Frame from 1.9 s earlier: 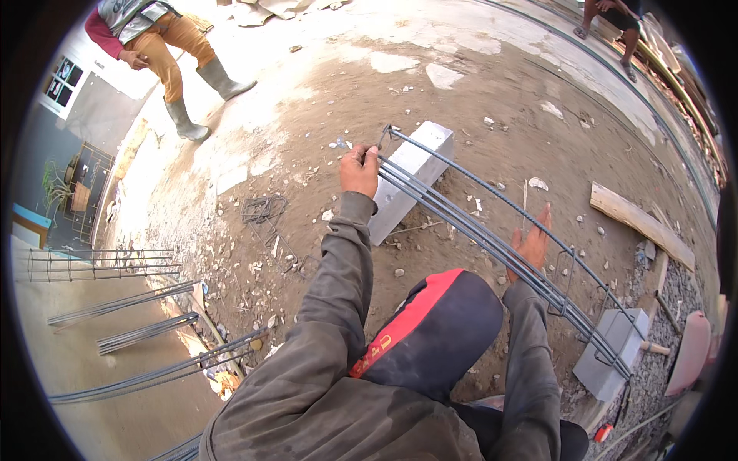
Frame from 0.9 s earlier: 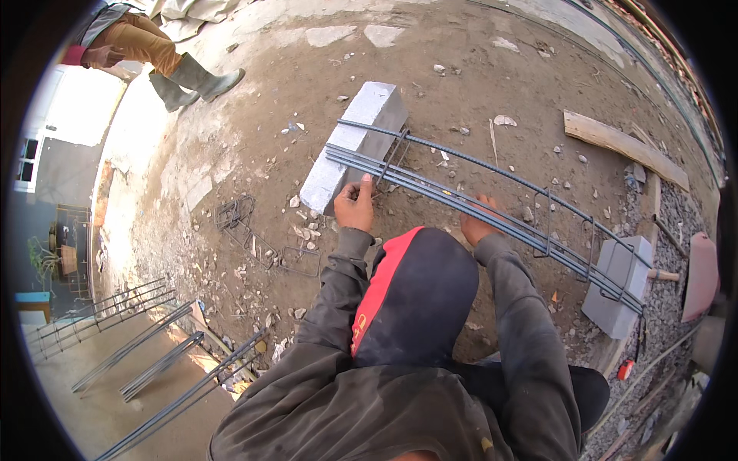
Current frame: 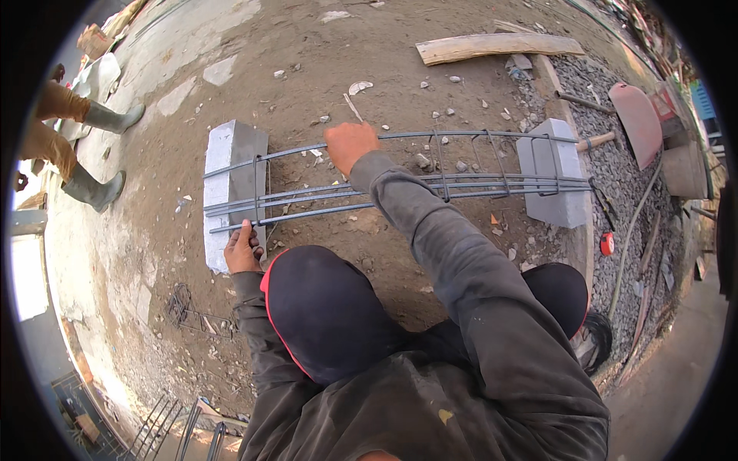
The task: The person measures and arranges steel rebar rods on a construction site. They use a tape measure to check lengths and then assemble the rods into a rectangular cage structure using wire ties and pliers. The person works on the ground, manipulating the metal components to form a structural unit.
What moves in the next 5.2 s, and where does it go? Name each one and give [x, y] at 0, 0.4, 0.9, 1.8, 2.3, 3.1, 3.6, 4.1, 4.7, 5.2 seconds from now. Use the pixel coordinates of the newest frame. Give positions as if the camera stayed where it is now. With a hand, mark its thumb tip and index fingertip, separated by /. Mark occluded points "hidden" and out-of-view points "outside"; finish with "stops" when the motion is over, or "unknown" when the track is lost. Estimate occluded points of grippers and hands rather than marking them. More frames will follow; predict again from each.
rectangular steel stirrup: [261, 190] [261, 192] [308, 178] [331, 173] stops
rectangular steel stirrup: [441, 166] [441, 166] [406, 165] [397, 170] [398, 172] [410, 178] [418, 177] stops
red tape measure: [607, 243] [607, 243] [607, 243] [607, 243] [607, 243] [607, 243] [607, 243] [606, 244] [573, 254] [546, 242]
straight steel rebar rod: [375, 205] [388, 191] stops
left hand: [244, 219]/[250, 229] [260, 200]/[249, 208] [325, 178]/[316, 176] [377, 178]/[370, 182] [367, 128]/[361, 121] [394, 160]/[376, 160] [374, 137]/[365, 123] [349, 142]/[343, 135] [559, 276]/[556, 225] [555, 260]/[540, 218]
right hand: [328, 151]/[336, 144] [430, 104]/[447, 99] [420, 171]/[431, 169] [484, 198]/[481, 190] [511, 172]/[521, 165] [539, 181]/[548, 184] [544, 194]/[548, 194] [599, 240]/[614, 237] [589, 251]/[556, 231] [556, 239]/[539, 225]

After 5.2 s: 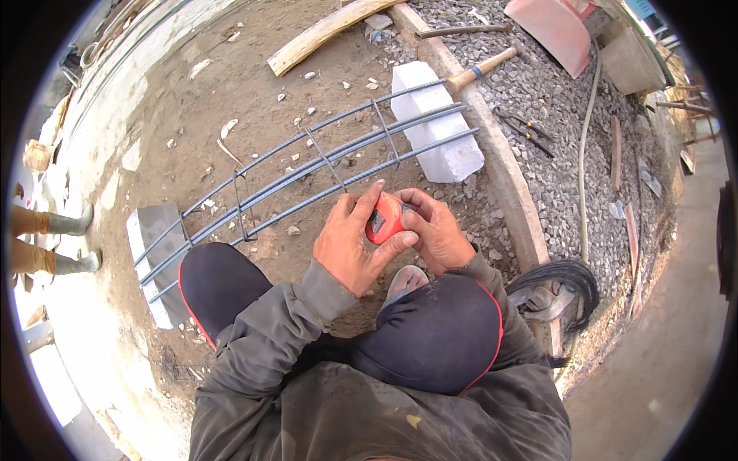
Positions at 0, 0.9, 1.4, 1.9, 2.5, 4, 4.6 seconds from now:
red tape measure: [385, 219] [342, 239] [338, 242] [341, 235] [353, 235] [314, 232] [308, 221]
left hand: [407, 236]/[377, 191] [361, 251]/[337, 199] [358, 248]/[335, 210] [362, 239]/[338, 202] [373, 242]/[351, 203] [327, 238]/[310, 225] [317, 222]/[306, 213]
right hand: [402, 210]/[389, 198] [386, 209]/[377, 206] [469, 142]/[493, 127] [453, 150]/[478, 127] [380, 119]/[390, 112] [477, 130]/[478, 125] [390, 133]/[403, 130]

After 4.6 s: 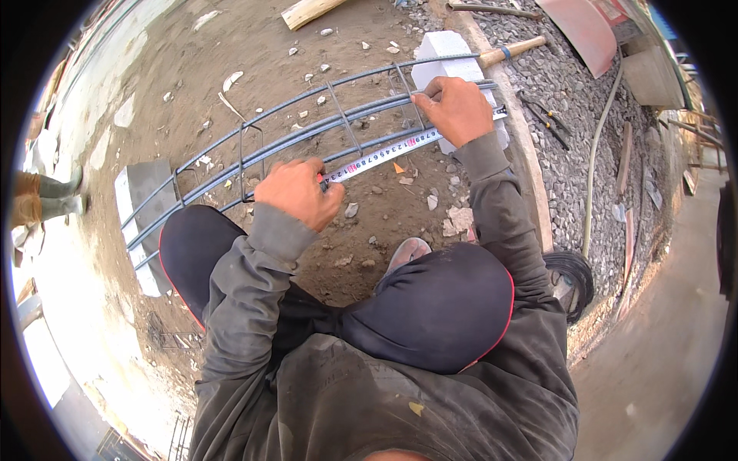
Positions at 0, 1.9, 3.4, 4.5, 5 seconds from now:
rectangular steel stirrup: [411, 96] [393, 100] stops
red tape measure: [322, 182] [380, 226] hidden [383, 233] [383, 233]
thin tie wire: hidden hidden [448, 141] [422, 197] [407, 153]
left hand: [332, 184]/[319, 174] [381, 227]/[375, 196] [463, 130]/[473, 133] [422, 147]/[396, 141] [408, 135]/[389, 135]
right hand: [420, 98]/[433, 97] [492, 189]/[494, 183] [479, 207]/[468, 200] [432, 197]/[422, 197] [414, 152]/[402, 159]

